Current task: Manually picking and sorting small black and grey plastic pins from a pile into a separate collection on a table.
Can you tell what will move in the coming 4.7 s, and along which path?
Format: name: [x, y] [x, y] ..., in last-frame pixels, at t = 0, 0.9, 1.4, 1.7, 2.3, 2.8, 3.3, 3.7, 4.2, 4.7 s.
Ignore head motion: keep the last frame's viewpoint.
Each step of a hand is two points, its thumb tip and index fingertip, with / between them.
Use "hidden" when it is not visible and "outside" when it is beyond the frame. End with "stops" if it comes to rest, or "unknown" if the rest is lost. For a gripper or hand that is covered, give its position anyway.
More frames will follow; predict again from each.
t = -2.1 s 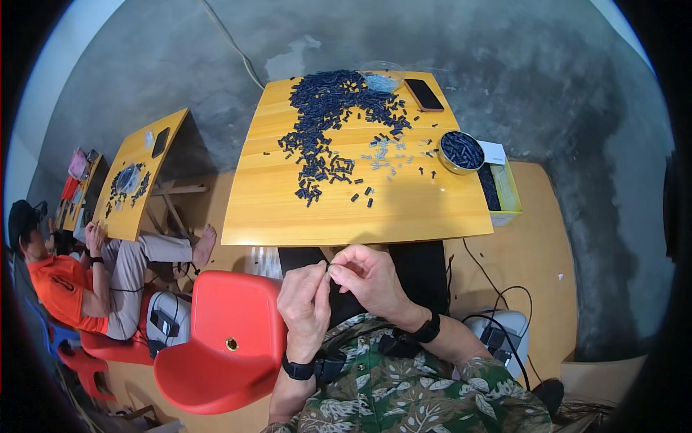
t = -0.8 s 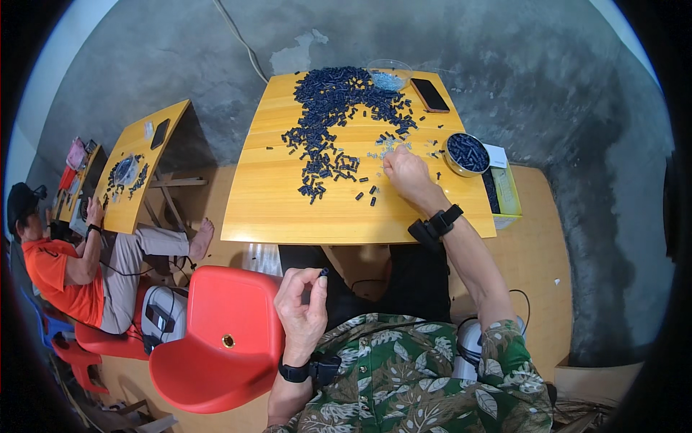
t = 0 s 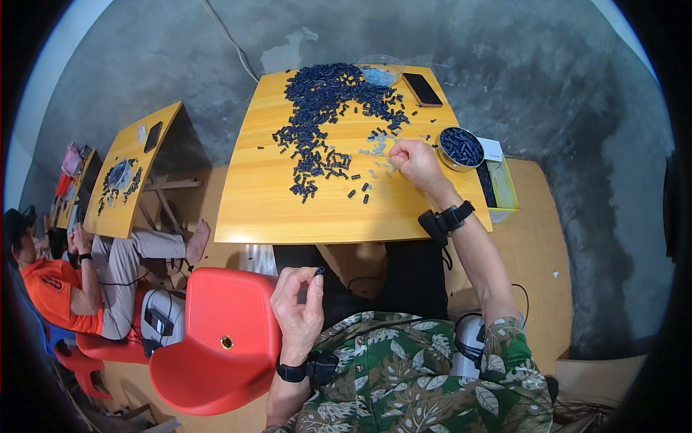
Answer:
right hand: [395, 159]/[393, 159] [384, 141]/[383, 139] [381, 143]/[380, 142] [376, 141]/[381, 141] [391, 150]/[391, 153] [378, 153]/[385, 155] [394, 144]/[396, 148] [397, 170]/[395, 172] [393, 139]/[390, 138] [388, 144]/[387, 144]

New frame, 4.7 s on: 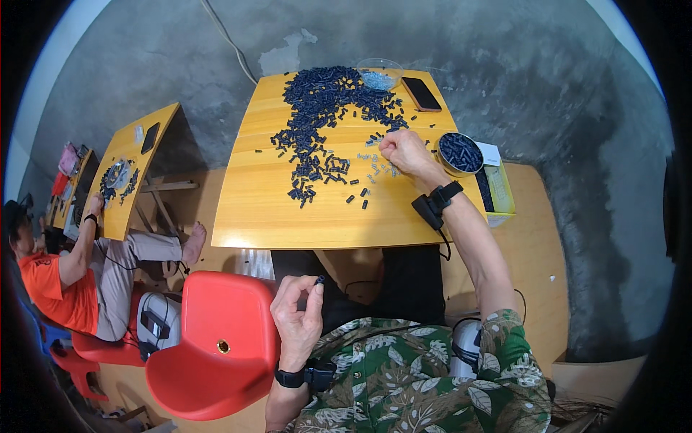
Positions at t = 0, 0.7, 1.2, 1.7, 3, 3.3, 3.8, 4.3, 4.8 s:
black plastic sleeve: [320, 279] [319, 280] [321, 279] [321, 279] [320, 279] [328, 281] [342, 288] [343, 289] [346, 296]
left hand: [319, 284]/[316, 283] [319, 284]/[315, 283] [319, 284]/[317, 280] [319, 285]/[317, 282] [318, 285]/[316, 281] [326, 286]/[323, 282] [338, 291]/[337, 288] [339, 293]/[337, 289] [343, 298]/[342, 296]
right hand: [386, 149]/[385, 149] [381, 159]/[379, 161] [386, 155]/[384, 154] [378, 157]/[377, 158] [373, 154]/[376, 153] [374, 201]/[369, 201] [361, 278]/[356, 276] [354, 285]/[353, 282] [352, 291]/[353, 296]

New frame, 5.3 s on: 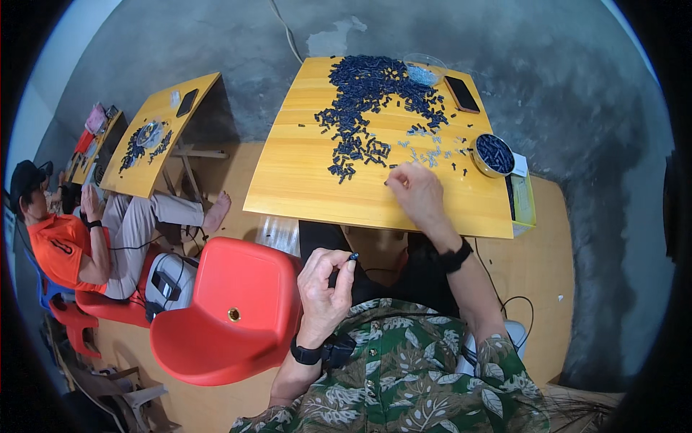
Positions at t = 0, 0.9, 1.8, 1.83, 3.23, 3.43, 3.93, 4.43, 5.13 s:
black plastic sleeve: [354, 257] [362, 258] [376, 266] [376, 266] [382, 265] [380, 266] [379, 264] [376, 259] [385, 261]
small black plastic pin: hidden [375, 242] [382, 266] [382, 266] [389, 264] [387, 265] [386, 261] [381, 256] hidden
left hand: [350, 261]/[348, 259] [359, 262]/[358, 258] [370, 269]/[369, 264] [370, 268]/[369, 264] [374, 269]/[374, 266] [374, 269]/[374, 266] [375, 268]/[374, 267] [372, 265]/[372, 262] [375, 266]/[378, 259]
right hand: [389, 183]/[392, 184] [384, 242]/[378, 238] [394, 268]/[391, 262] [393, 268]/[390, 263] [398, 260]/[393, 261] [394, 263]/[391, 265] [398, 246]/[383, 257] [391, 247]/[382, 254] [391, 251]/[375, 264]

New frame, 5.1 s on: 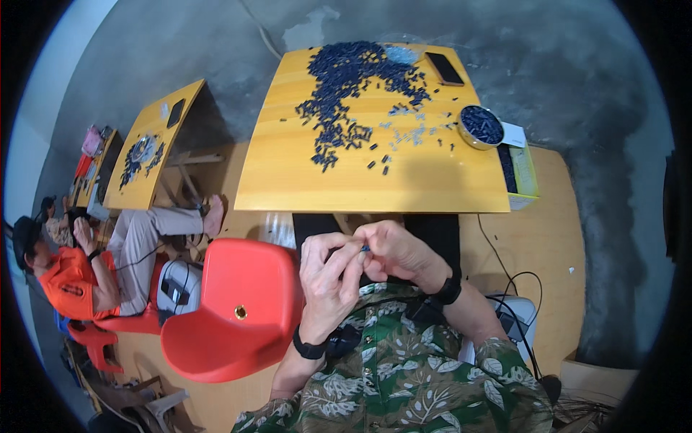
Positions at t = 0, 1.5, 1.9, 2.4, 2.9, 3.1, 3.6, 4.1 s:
black plastic sleeve: [385, 170] [385, 170] [385, 170] [381, 176] [358, 241] [358, 243] [352, 241] [349, 243]
left hand: [357, 254]/[357, 246] [336, 252]/[331, 233] [344, 249]/[341, 234] [341, 249]/[340, 234] [357, 248]/[357, 233] [354, 247]/[356, 235] [351, 246]/[349, 232] [346, 250]/[343, 238]
right hand: [369, 236]/[357, 251] [486, 143]/[486, 139] [427, 163]/[424, 160] [387, 173]/[384, 168] [371, 241]/[366, 230] [367, 241]/[363, 231] [363, 239]/[353, 232] [358, 245]/[349, 236]

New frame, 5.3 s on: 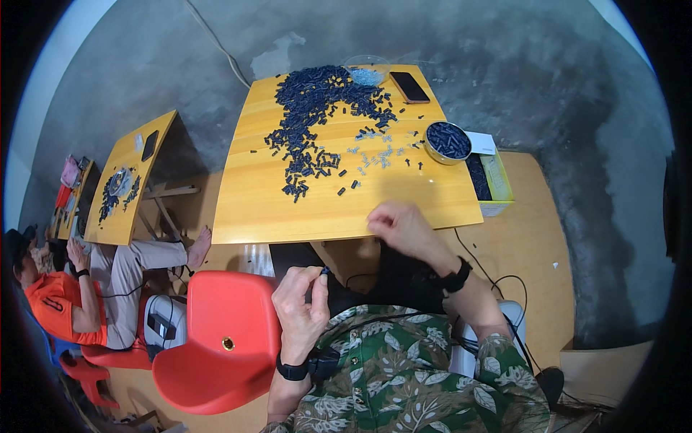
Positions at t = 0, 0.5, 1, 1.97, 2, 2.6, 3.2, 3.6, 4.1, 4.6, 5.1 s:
black plastic sleeve: [324, 271] [323, 270] [322, 270] [320, 271] [320, 271] [327, 269] [323, 271] [324, 270] [331, 273] [338, 275] [338, 277]
small grey plastic pin: hidden hidden hidden hidden hidden hidden hidden hidden [352, 258] [344, 272] [345, 273]
left hand: [320, 275]/[320, 272] [317, 275]/[317, 270] [319, 276]/[317, 272] [318, 277]/[315, 273] [318, 276]/[316, 272] [323, 276]/[321, 272] [319, 276]/[318, 272] [320, 276]/[319, 272] [329, 276]/[328, 271] [333, 280]/[333, 274] [335, 281]/[333, 275]
right hand: [373, 226]/[373, 226] [412, 147]/[409, 145] [383, 169]/[380, 160] [386, 144]/[388, 145] [386, 140]/[388, 141] [398, 162]/[397, 162] [381, 160]/[383, 159] [382, 156]/[383, 153] [359, 256]/[352, 253] [351, 269]/[345, 267] [351, 269]/[346, 268]

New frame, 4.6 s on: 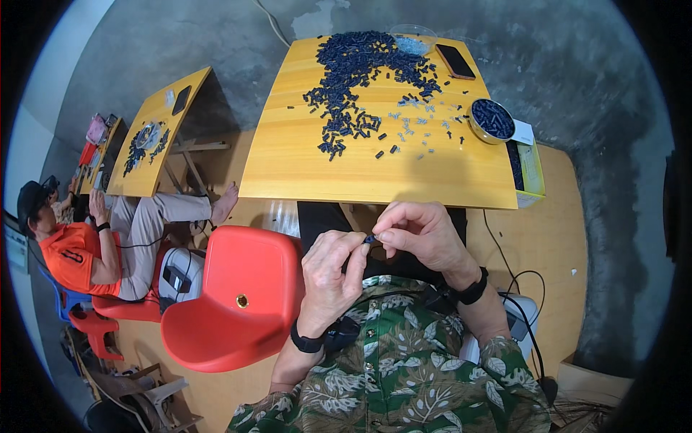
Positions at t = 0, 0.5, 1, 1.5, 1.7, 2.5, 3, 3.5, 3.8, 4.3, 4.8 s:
black plastic sleeve: [369, 238] [369, 240] [365, 236] [370, 239] [371, 241] [353, 233] [347, 233] [349, 232] [350, 233] [359, 233] [368, 238]
small black plastic pin: hidden hidden hidden hidden hidden hidden hidden hidden hidden [388, 177] [386, 229]
left hand: [362, 244]/[363, 237] [364, 244]/[363, 238] [359, 243]/[358, 236] [364, 242]/[364, 237] [365, 244]/[365, 240] [351, 237]/[348, 233] [345, 237]/[341, 234] [347, 237]/[343, 232] [347, 238]/[345, 232] [355, 238]/[353, 233] [363, 242]/[362, 238]
right hand: [383, 233]/[376, 231] [382, 234]/[378, 232] [384, 232]/[379, 228] [379, 236]/[377, 234] [379, 236]/[382, 230] [385, 149]/[385, 148] [369, 133]/[371, 133] [374, 137]/[378, 137] [374, 143]/[383, 144] [396, 173]/[392, 176] [391, 232]/[382, 229]

